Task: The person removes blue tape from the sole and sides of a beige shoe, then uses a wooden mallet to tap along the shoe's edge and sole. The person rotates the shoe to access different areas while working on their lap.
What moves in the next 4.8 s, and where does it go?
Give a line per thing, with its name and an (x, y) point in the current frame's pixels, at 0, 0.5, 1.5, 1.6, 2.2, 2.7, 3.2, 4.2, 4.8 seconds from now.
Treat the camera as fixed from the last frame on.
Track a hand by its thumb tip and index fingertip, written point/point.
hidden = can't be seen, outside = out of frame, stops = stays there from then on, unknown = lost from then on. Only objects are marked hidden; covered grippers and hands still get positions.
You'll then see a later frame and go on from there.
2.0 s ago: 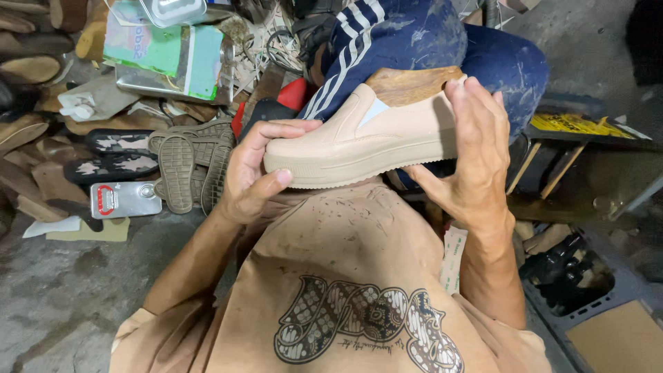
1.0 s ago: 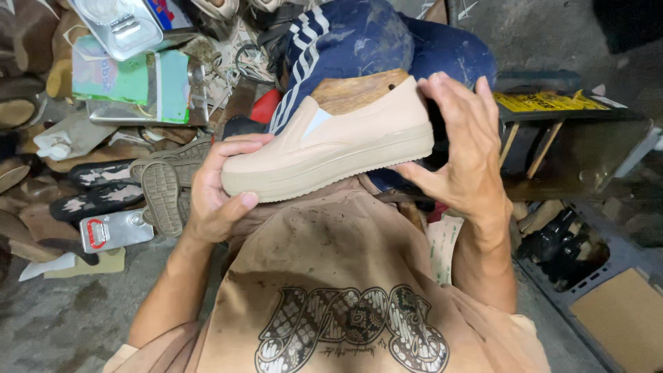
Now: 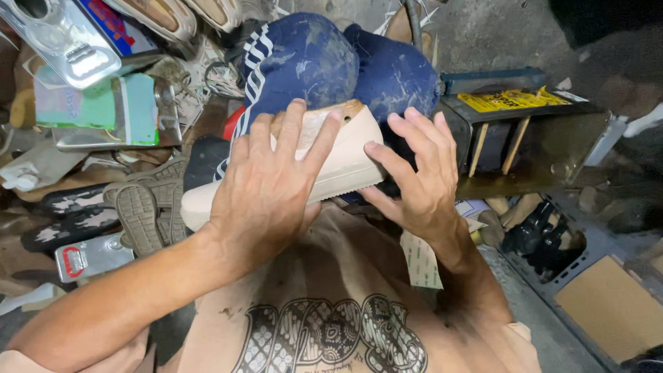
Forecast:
beige slip-on shoe on a wooden last: (295, 168) (300, 169) (314, 166) (317, 166) (323, 268) (324, 257) (349, 183) (336, 137) (346, 150)
left hand: (321, 205)/(333, 115) (320, 201)/(336, 114) (324, 204)/(341, 115) (323, 205)/(336, 116) (316, 303)/(287, 224) (345, 343)/(302, 260) (353, 114)/(333, 122) (339, 61)/(334, 81) (391, 132)/(344, 96)
right hand: (356, 178)/(372, 146) (359, 174)/(376, 179) (356, 181)/(371, 141) (352, 179)/(372, 97) (344, 294)/(401, 210) (347, 271)/(405, 177) (477, 105)/(405, 28) outside/(358, 5) (501, 25)/outside

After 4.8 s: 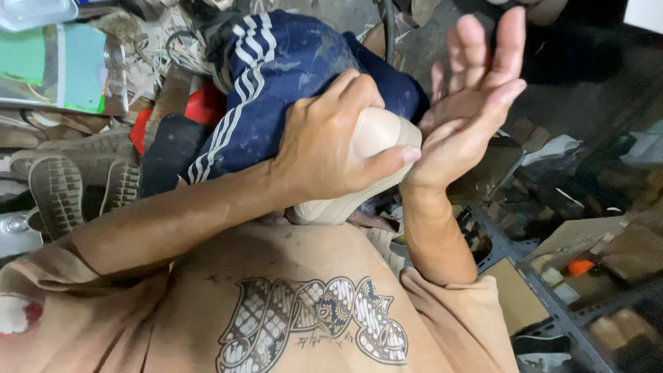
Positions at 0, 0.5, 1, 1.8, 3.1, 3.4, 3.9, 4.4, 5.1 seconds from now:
beige slip-on shoe on a wooden last: (365, 161) (328, 165) (359, 116) (360, 113) (383, 123) (377, 124) (368, 125) (368, 122) (367, 120)
metal-headed hammer with wooden handle: (365, 220) (365, 220) (417, 231) (473, 242) (446, 245) (447, 236) (451, 236) (446, 227) (447, 222)
left hand: (416, 153)/(373, 111) (309, 174)/(304, 128) (369, 117)/(335, 61) (366, 111)/(320, 49) (395, 134)/(348, 82) (391, 135)/(340, 81) (382, 135)/(341, 87) (382, 136)/(336, 84) (377, 136)/(335, 83)
right hand: (521, 86)/(514, 18) (432, 225)/(411, 234) (396, 229)/(400, 229) (462, 239)/(464, 200) (402, 226)/(408, 205) (396, 209)/(403, 194) (405, 216)/(411, 189) (395, 201)/(402, 184) (399, 201)/(409, 176)

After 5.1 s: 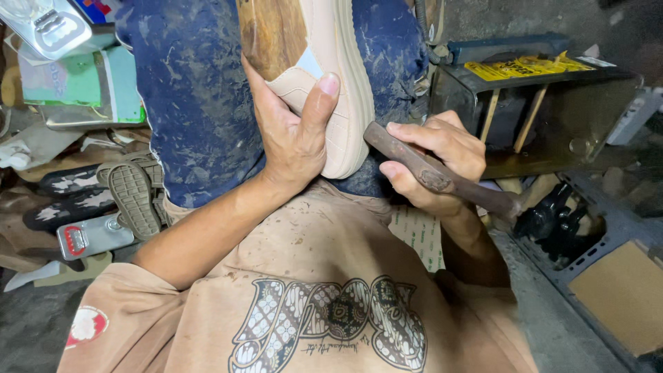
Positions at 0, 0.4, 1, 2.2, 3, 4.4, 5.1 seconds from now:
beige slip-on shoe on a wooden last: (316, 62) (318, 66) (315, 61) (313, 85) (317, 97) (324, 98) (324, 88)
metal-headed hammer with wooden handle: (435, 178) (442, 158) (428, 166) (455, 139) (398, 172) (421, 131) (452, 76)
left hand: (327, 78)/(268, 25) (331, 83)/(273, 31) (316, 86)/(274, 33) (295, 139)/(259, 72) (298, 71)/(279, 17) (304, 76)/(278, 18) (310, 72)/(289, 15)
right hand: (384, 161)/(395, 128) (378, 141)/(379, 124) (374, 151)/(383, 119) (387, 146)/(382, 111) (350, 144)/(357, 121) (369, 105)/(385, 72) (382, 73)/(383, 54)

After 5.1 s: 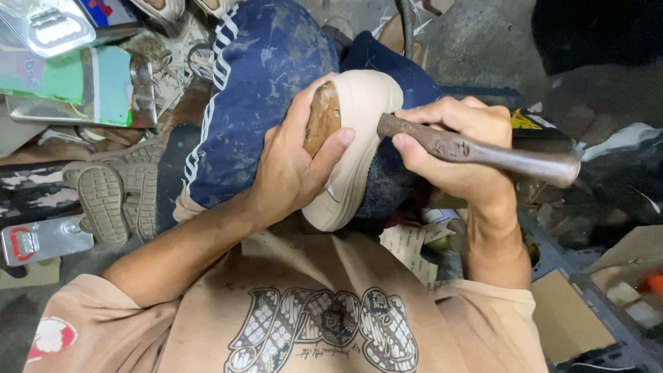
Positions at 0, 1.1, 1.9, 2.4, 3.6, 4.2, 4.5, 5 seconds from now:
beige slip-on shoe on a wooden last: (352, 143) (346, 157) (388, 135) (367, 157) (326, 150) (333, 150) (334, 121) (345, 117)
metal-headed hammer with wooden handle: (456, 148) (495, 140) (461, 221) (476, 224) (448, 246) (498, 200) (479, 229) (427, 242)
left hand: (346, 132)/(327, 77) (340, 146)/(337, 83) (374, 105)/(360, 112) (365, 151)/(349, 159) (352, 204)/(345, 193) (288, 204)/(300, 182) (324, 117)/(320, 125) (332, 114)/(326, 96)
right hand: (399, 135)/(402, 120) (431, 140)/(430, 117) (426, 181)/(451, 157) (428, 202)/(443, 169) (396, 221)/(413, 190) (422, 206)/(424, 175) (440, 214)/(445, 178) (387, 214)/(408, 191)

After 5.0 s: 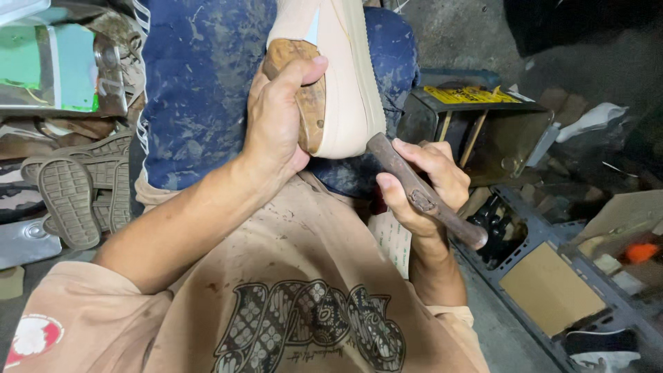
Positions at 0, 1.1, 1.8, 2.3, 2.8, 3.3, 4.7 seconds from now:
beige slip-on shoe on a wooden last: (331, 73) (322, 70) (324, 64) (327, 63) (329, 61) (328, 65) (329, 52)
metal-headed hammer with wooden handle: (425, 197) (435, 137) (427, 178) (431, 177) (435, 138) (425, 170) (418, 140)
left hand: (318, 64)/(310, 51) (318, 73)/(311, 54) (321, 77)/(310, 39) (324, 79)/(311, 43) (324, 89)/(315, 55) (324, 90)/(301, 20) (325, 95)/(312, 42)
right hand: (382, 172)/(401, 146) (378, 140)/(378, 126) (383, 157)/(395, 132) (387, 154)/(396, 133) (382, 147)/(381, 127) (377, 152)/(386, 129) (365, 120)/(379, 87)

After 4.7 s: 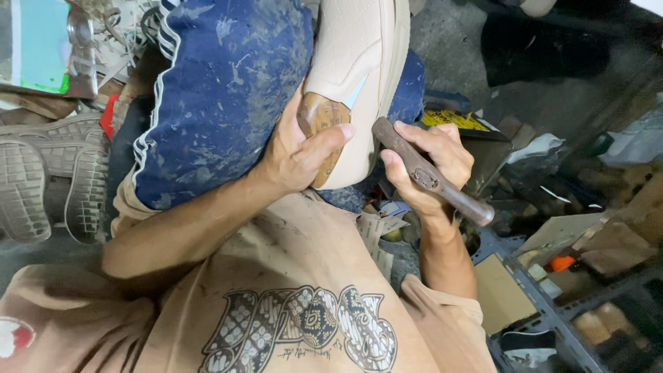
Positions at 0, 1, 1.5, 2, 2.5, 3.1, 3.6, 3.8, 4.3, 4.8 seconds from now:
beige slip-on shoe on a wooden last: (354, 83) (344, 124) (343, 122) (341, 118) (337, 140) stops
metal-headed hammer with wooden handle: (427, 176) (413, 205) (413, 196) (424, 187) (437, 182) (419, 192) (426, 191) (424, 192) (451, 142) (439, 172)
left hand: (349, 125)/(339, 70) (341, 156)/(308, 78) (341, 158)/(312, 82) (335, 156)/(311, 80) (323, 181)/(305, 101) (322, 179)/(309, 107) (320, 178)/(310, 101) (318, 178)/(313, 106) (319, 176)/(314, 102) (316, 177)/(316, 102)
right hand: (380, 151)/(396, 122) (380, 180)/(393, 159) (375, 171)/(384, 155) (387, 163)/(402, 140) (387, 175)/(392, 153) (377, 170)/(385, 152) (383, 169)/(399, 145) (382, 169)/(400, 146) (395, 140)/(394, 125) (392, 151)/(407, 126)

